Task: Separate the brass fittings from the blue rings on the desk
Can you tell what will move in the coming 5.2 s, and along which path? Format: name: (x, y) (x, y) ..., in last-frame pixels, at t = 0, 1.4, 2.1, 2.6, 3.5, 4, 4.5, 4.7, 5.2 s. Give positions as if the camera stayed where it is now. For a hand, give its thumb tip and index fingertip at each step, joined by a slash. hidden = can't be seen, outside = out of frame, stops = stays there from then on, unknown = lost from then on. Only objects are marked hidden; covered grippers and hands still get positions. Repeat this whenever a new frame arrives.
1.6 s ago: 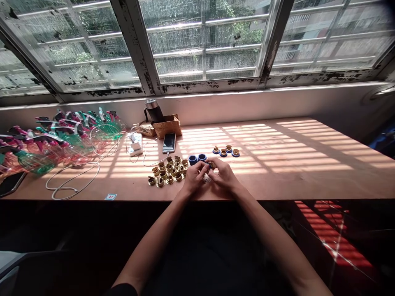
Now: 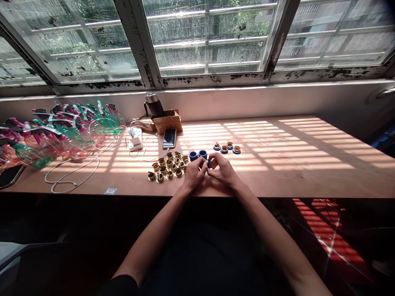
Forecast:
brass fitting: (213, 164) (212, 164) (211, 166) (211, 165) (211, 163) (210, 163) (207, 163) (206, 164) (185, 147)
blue ring: (209, 164) (210, 164) (210, 166) (210, 165) (210, 163) (210, 163) (209, 163) (208, 164) (201, 157)
left hand: (208, 163)/(207, 168) (208, 164)/(207, 168) (208, 163)/(207, 168) (208, 163)/(207, 167) (207, 161)/(207, 165) (205, 161)/(206, 164) (202, 160)/(204, 163) (201, 161)/(201, 164) (178, 143)/(178, 147)
right hand: (208, 168)/(209, 161) (207, 167)/(210, 163) (207, 172)/(208, 165) (207, 170)/(208, 164) (207, 168)/(207, 163) (207, 168)/(207, 163) (207, 169)/(205, 162) (206, 168)/(203, 162) (199, 160)/(197, 153)

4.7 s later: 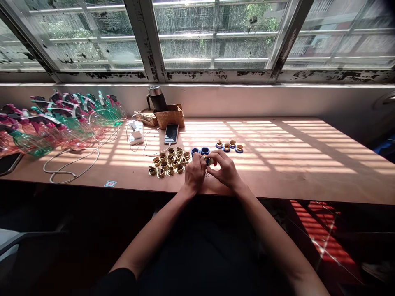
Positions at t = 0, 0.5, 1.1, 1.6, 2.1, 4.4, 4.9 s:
brass fitting: (208, 161) (187, 143) (175, 142) (200, 156) (209, 156) (186, 167) (187, 166)
blue ring: (210, 161) (204, 154) (195, 151) stops
left hand: (203, 158)/(203, 161) (181, 139)/(181, 142) (169, 133)/(174, 138) (203, 147)/(204, 152) (209, 153)/(209, 155) (184, 174)/(187, 168) (189, 172)/(188, 166)
right hand: (208, 165)/(205, 159) (201, 157)/(200, 150) (192, 154)/(191, 147) (200, 162)/(200, 159) (208, 157)/(211, 162) (233, 157)/(230, 153) (234, 157)/(234, 151)

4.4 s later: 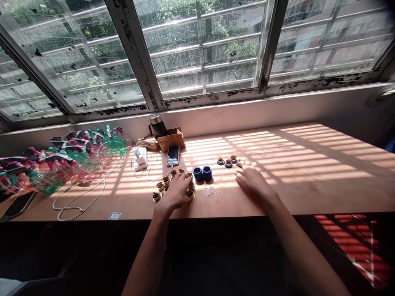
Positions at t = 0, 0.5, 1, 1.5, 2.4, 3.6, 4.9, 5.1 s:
brass fitting with blue ring: (241, 163) (240, 164) (229, 169) (212, 174) (211, 179) (215, 178) stops
left hand: (190, 197)/(192, 189) (194, 194)/(193, 188) (198, 186)/(196, 185) (214, 175)/(212, 180) (210, 177)/(212, 184) (216, 179)/(215, 183) (216, 179)/(212, 174) (215, 178)/(212, 175)
right hand: (237, 172)/(234, 169) (239, 172)/(238, 166) (232, 167)/(228, 169) (216, 178)/(217, 170) (212, 184)/(211, 177) (217, 184)/(214, 179) (216, 181)/(214, 178) (215, 180)/(213, 176)

